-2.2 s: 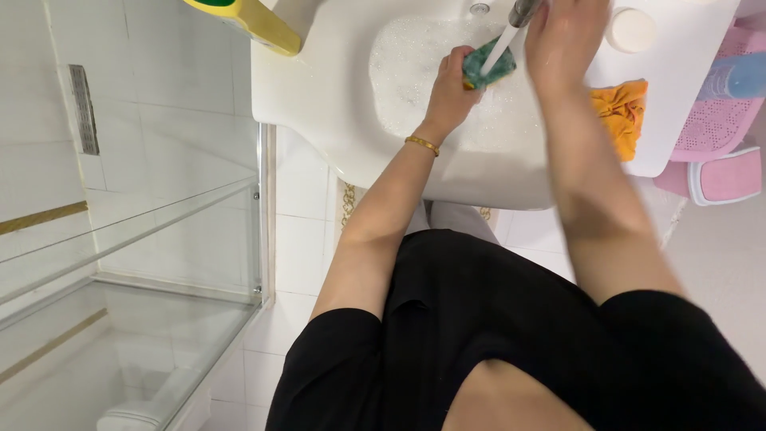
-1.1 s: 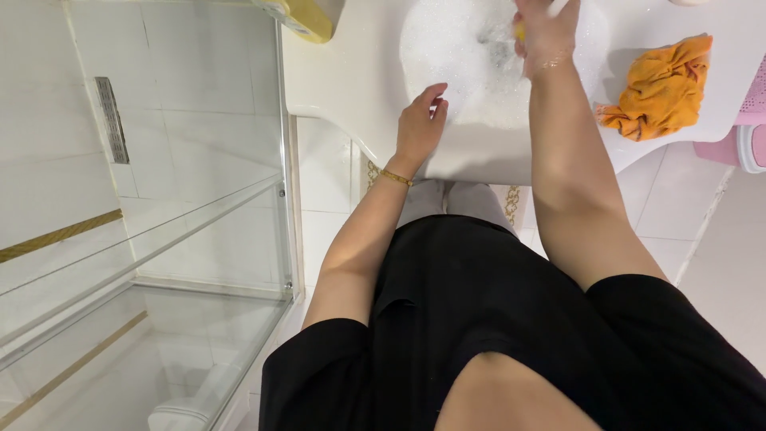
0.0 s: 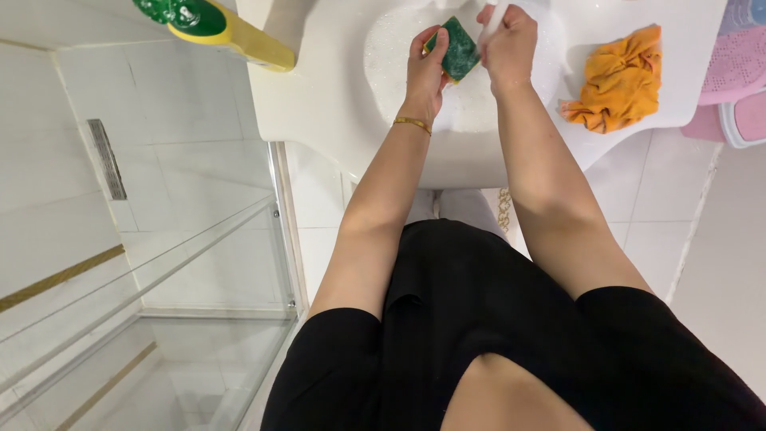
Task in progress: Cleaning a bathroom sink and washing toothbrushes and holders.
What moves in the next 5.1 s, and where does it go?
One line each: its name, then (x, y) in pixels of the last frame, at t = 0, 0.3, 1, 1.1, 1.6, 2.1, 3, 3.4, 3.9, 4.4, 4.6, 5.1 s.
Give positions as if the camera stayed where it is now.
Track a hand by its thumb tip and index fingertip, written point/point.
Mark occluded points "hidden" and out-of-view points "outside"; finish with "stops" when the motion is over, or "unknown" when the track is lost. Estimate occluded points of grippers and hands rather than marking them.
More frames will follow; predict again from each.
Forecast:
green and yellow sponge: (455, 49) (454, 44) (477, 18) (481, 5) (504, 53) (525, 96) outside outside outside hidden hidden hidden
round white soap bar: outside outside outside outside outside outside outside outside outside outside outside (497, 51)
left hand: (442, 30)/(438, 27) (466, 55)/(447, 34) (433, 94)/(433, 80) (431, 94)/(432, 80) (458, 88)/(462, 83) (515, 71)/(525, 80) outside outside outside outside (586, 14)/(581, 4) (485, 52)/(504, 45)
right hand: (492, 13)/(481, 26) (472, 16)/(462, 33) (465, 5)/outside (470, 0)/outside (486, 39)/(480, 61) (515, 107)/(548, 49) outside outside outside unknown

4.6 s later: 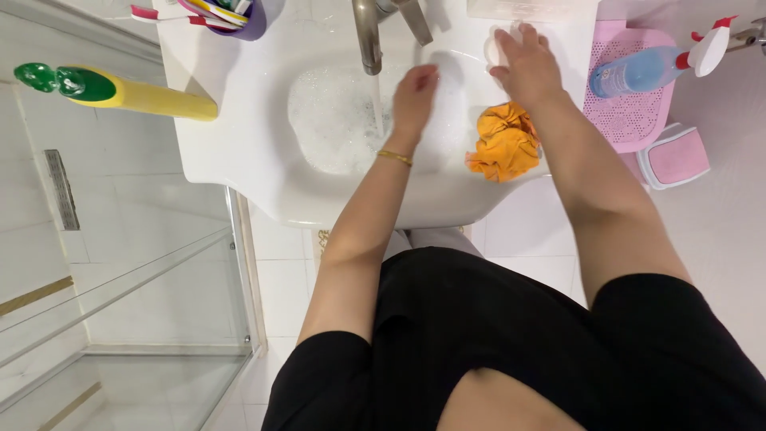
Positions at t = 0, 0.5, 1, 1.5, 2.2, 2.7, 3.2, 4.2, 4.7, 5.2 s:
round white soap bar: (496, 50) (393, 96) (402, 98) (394, 91) (443, 133) hidden hidden hidden hidden hidden
metal faucet spout: (367, 34) (367, 34) (367, 34) (367, 34) (367, 34) (367, 34) (367, 34) (367, 34) (364, 63) (385, 50)
left hand: (436, 74)/(433, 65) (351, 105)/(373, 97) (359, 96)/(373, 98) (366, 108)/(361, 86) (384, 97)/(388, 99) (382, 90)/(391, 92) (387, 88)/(394, 90) (289, 153)/(310, 167) (289, 154)/(307, 164) (334, 137)/(345, 147)
right hand: (496, 68)/(502, 35) (361, 129)/(370, 103) (368, 125)/(377, 95) (379, 93)/(370, 99) (430, 149)/(427, 128) (562, 18)/(567, 9) (546, 16)/(548, 7) (385, 73)/(374, 52) (382, 59)/(374, 46) (345, 36)/(347, 50)

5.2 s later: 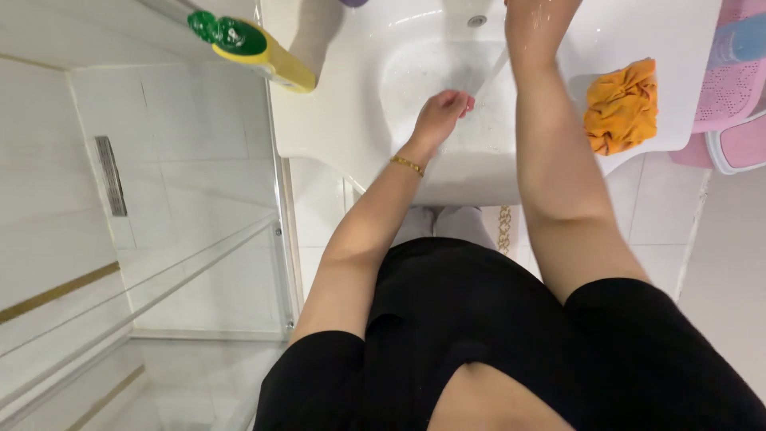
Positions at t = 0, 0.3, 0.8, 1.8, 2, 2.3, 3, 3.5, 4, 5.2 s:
purple plastic cup: (353, 2) (353, 2) outside outside outside outside (476, 111) (489, 111) (490, 94) (451, 64)
bunch of toothbrushes and toothpaste: hidden hidden hidden outside outside outside (480, 76) (488, 41) (586, 48) (517, 102)
left hand: (464, 96)/(471, 109) (460, 90)/(467, 101) outside outside outside (327, 12)/(341, 8) (456, 112)/(457, 100) (477, 98)/(474, 96) (467, 98)/(467, 87) (419, 55)/(428, 71)
right hand: outside (521, 15)/(512, 8) (542, 5)/(517, 1) outside outside (441, 45)/(446, 41) (471, 99)/(484, 47) (479, 60)/(508, 17) (590, 30)/(617, 21) (520, 79)/(517, 79)

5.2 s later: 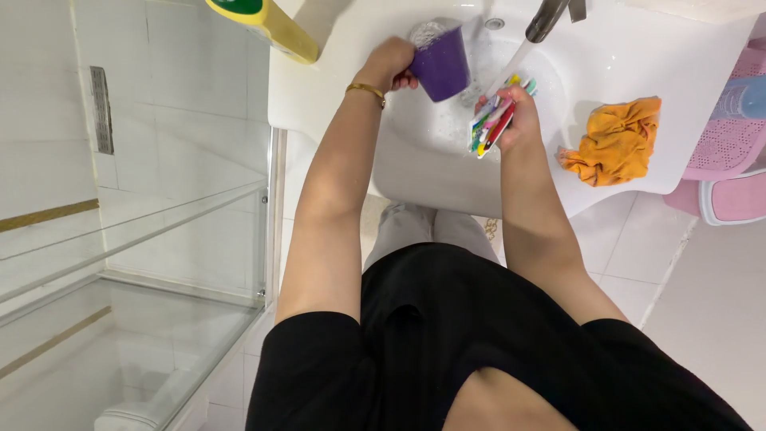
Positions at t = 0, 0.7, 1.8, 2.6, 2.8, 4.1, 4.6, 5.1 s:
purple plastic cup: (440, 63) outside outside stops
bunch of toothbrushes and toothpaste: (502, 115) (509, 101) (496, 102) (482, 117) (492, 74) (454, 39) (453, 35) (464, 51)
left hand: (410, 49)/(416, 66) outside (501, 65)/(515, 73) (500, 99)/(489, 69) (504, 56)/(501, 48) (476, 21)/(462, 5) (462, 8)/(439, 6) (473, 30)/(462, 15)
right hand: (503, 93)/(501, 92) (507, 88)/(531, 70) (515, 46)/(524, 41) (469, 59)/(466, 52) (508, 55)/(519, 32) (510, 54)/(501, 74) (494, 88)/(505, 67) (494, 63)/(496, 86)

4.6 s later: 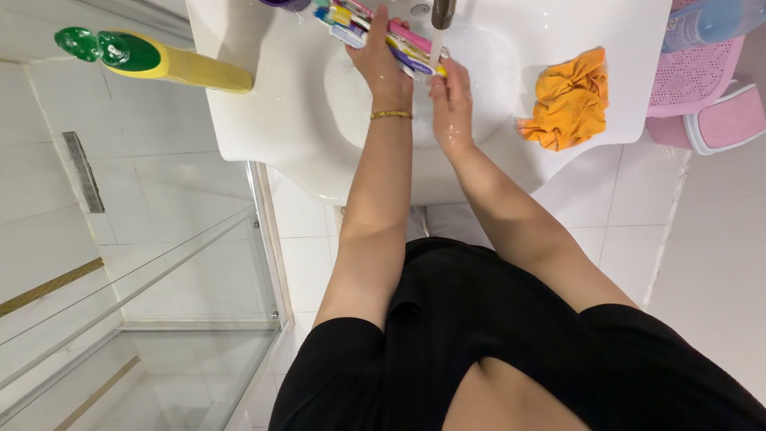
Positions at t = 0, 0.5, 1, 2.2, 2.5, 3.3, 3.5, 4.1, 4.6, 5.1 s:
bunch of toothbrushes and toothpaste: (381, 38) (397, 50) (386, 46) outside outside outside outside outside outside outside
orange cloth: (569, 101) (569, 101) (569, 101) (570, 71) (563, 88) (553, 74) (546, 70) (546, 64) (542, 89) (540, 47)
left hand: (383, 10)/(361, 13) (399, 28)/(387, 15) (390, 21)/(376, 12) (547, 14)/outside outside outside unknown
right hand: (437, 78)/(442, 55) (430, 55)/(440, 76) (436, 51)/(429, 59) (546, 106)/(554, 70) (543, 99)/(552, 62) (535, 91)/(546, 57) (534, 81)/(543, 47) (534, 90)/(542, 52) (528, 92)/(536, 64) (509, 62)/(537, 32)

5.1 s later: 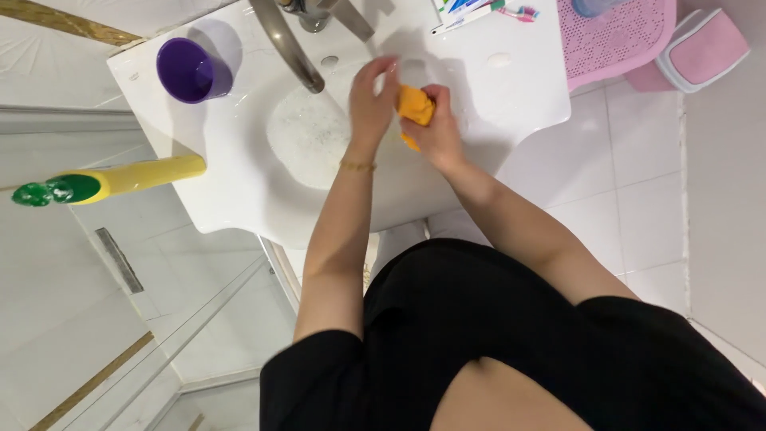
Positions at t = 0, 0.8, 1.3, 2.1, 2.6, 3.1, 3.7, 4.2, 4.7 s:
orange cloth: (414, 113) (374, 126) (370, 144) (352, 160) (354, 158) (375, 135) (371, 134) stops
small white soap piece: (499, 61) (497, 73) (441, 102) (367, 97) (367, 104) (380, 101) (413, 94) hidden hidden
left hand: (394, 71)/(391, 58) (364, 96)/(365, 98) (359, 115)/(358, 121) (333, 140)/(341, 138) (335, 136)/(342, 134) (372, 108)/(367, 106) (369, 119)/(355, 114) (369, 115)/(366, 106) (367, 112)/(364, 101)
right hand: (402, 123)/(419, 90) (493, 90)/(496, 79) (440, 103)/(440, 94) (377, 66)/(367, 89) (376, 99)/(370, 94) (379, 105)/(380, 103) (411, 92)/(406, 90) unknown

